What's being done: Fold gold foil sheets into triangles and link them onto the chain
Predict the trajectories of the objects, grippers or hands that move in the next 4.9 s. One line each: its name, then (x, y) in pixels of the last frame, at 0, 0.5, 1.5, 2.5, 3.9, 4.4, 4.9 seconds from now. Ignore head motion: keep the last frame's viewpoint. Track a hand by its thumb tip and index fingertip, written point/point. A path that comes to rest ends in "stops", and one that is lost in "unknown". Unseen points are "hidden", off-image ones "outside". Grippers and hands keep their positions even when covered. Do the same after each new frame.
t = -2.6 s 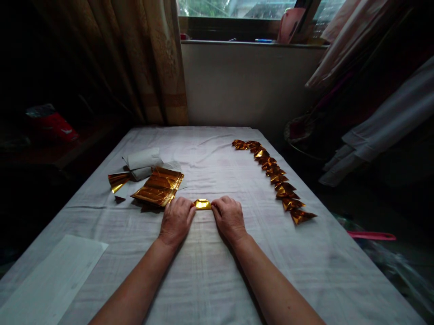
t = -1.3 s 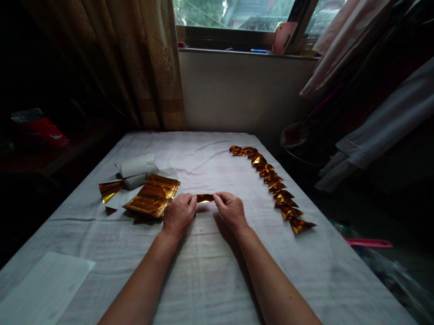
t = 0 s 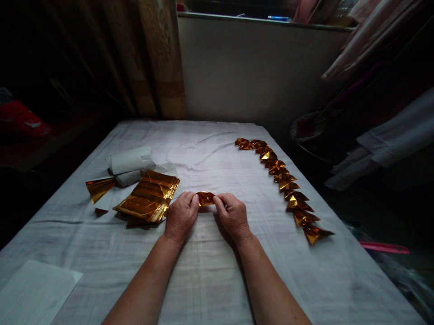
small folded gold foil piece: (205, 198) (205, 198) (216, 190) (248, 150) (245, 147) (245, 146) (246, 150)
left hand: (196, 196)/(198, 202) (197, 196)/(200, 202) (197, 194)/(198, 204) (196, 194)/(197, 205) (196, 196)/(197, 206) (196, 196)/(197, 206) (195, 196)/(194, 211)
right hand: (217, 196)/(212, 202) (216, 197)/(211, 203) (230, 190)/(227, 193) (255, 154)/(255, 152) (244, 154)/(245, 143) (240, 154)/(237, 148) (218, 164)/(214, 156)

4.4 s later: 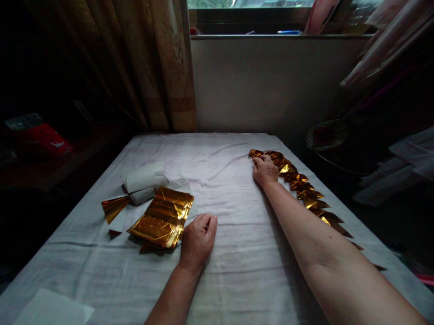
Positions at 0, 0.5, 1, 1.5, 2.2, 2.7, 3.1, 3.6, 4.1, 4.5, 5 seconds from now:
gold foil sheet with white back: (163, 218) (163, 218) (163, 218) (169, 217) (164, 221) (219, 237) (235, 260) (238, 270) (228, 253) (232, 253) (240, 252)
left hand: (214, 217)/(216, 228) (214, 218)/(214, 235) (141, 207)/(156, 224) (123, 207)/(142, 223) (120, 208)/(141, 223) (193, 208)/(199, 216) (225, 232)/(229, 224) (226, 258)/(224, 227) (219, 244)/(214, 223) (223, 239)/(219, 223) (223, 229)/(220, 232)
right hand: (256, 166)/(252, 160) (234, 178)/(229, 170) (186, 211)/(178, 202) (191, 211)/(189, 209) (192, 214)/(185, 211) (238, 223)/(237, 203) (249, 253)/(235, 237) (242, 243)/(242, 248) (234, 231)/(231, 225) (235, 232)/(234, 228) (241, 237)/(234, 218)

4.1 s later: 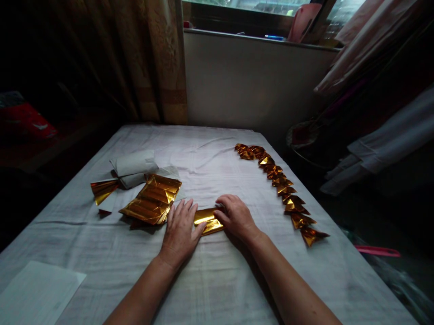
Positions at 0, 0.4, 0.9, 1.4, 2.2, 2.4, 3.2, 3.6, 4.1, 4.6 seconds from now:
gold foil sheet with white back: (207, 221) (213, 221) (221, 213) (220, 206) (220, 204) (222, 203) (224, 203) (221, 205) (217, 208) (216, 210)
left hand: (202, 221)/(199, 205) (206, 218)/(203, 205) (206, 208)/(204, 211) (205, 206)/(204, 210) (203, 206)/(201, 207) (203, 206)/(202, 205) (202, 204)/(199, 197) (201, 204)/(199, 196) (201, 205)/(204, 203) (202, 209)/(206, 209)
right hand: (216, 211)/(214, 206) (217, 212)/(216, 209) (221, 214)/(216, 200) (222, 208)/(223, 213) (221, 205)/(224, 211) (223, 206)/(222, 209) stops

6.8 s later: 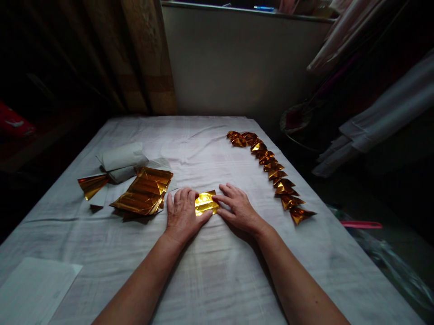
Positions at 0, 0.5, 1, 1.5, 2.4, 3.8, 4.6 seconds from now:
gold foil sheet with white back: (205, 203) (204, 204) (204, 204) (203, 204) (202, 205) (197, 196) (205, 213)
left hand: (208, 210)/(199, 198) (194, 215)/(198, 197) (191, 218)/(197, 198) (189, 219)/(197, 198) (181, 209)/(191, 198) (173, 202)/(170, 183) (204, 227)/(206, 221)
right hand: (217, 210)/(211, 198) (218, 211)/(212, 199) (212, 215)/(208, 195) (215, 234)/(213, 209) (186, 229)/(194, 218) (221, 198)/(218, 196) (223, 225)/(215, 214)

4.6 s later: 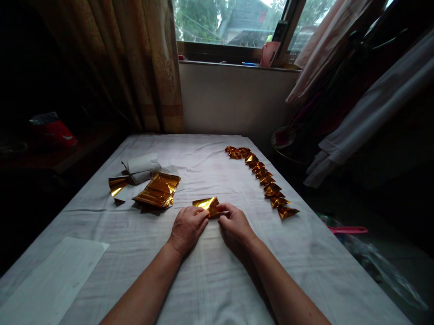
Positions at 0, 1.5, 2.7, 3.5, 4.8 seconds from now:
left hand: (206, 219)/(208, 215) (204, 212)/(205, 213) (199, 221)/(202, 215) (194, 219)/(197, 214) (202, 223)/(205, 209)
right hand: (222, 217)/(215, 209) (218, 207)/(219, 209) (204, 223)/(199, 211) (215, 226)/(216, 207) (216, 209)/(212, 197)

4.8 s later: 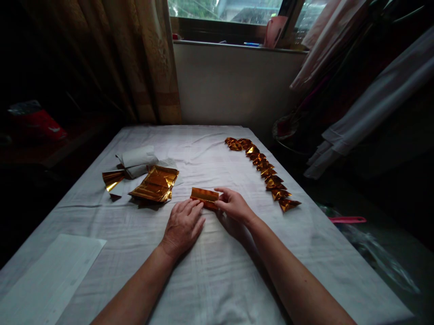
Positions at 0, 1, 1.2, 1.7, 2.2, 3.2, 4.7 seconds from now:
gold foil sheet with white back: (205, 198) (203, 210) (204, 207) stops
left hand: (202, 217)/(204, 204) (188, 207)/(194, 201) (189, 208)/(195, 201) (197, 221)/(202, 219) (197, 215)/(194, 218) (208, 224)/(213, 218) (193, 220)/(197, 214)
right hand: (216, 203)/(211, 191) (216, 206)/(209, 188) (216, 204)/(207, 203) (215, 217)/(212, 218) (218, 210)/(219, 214) (214, 211)/(218, 208) (219, 214)/(216, 206)

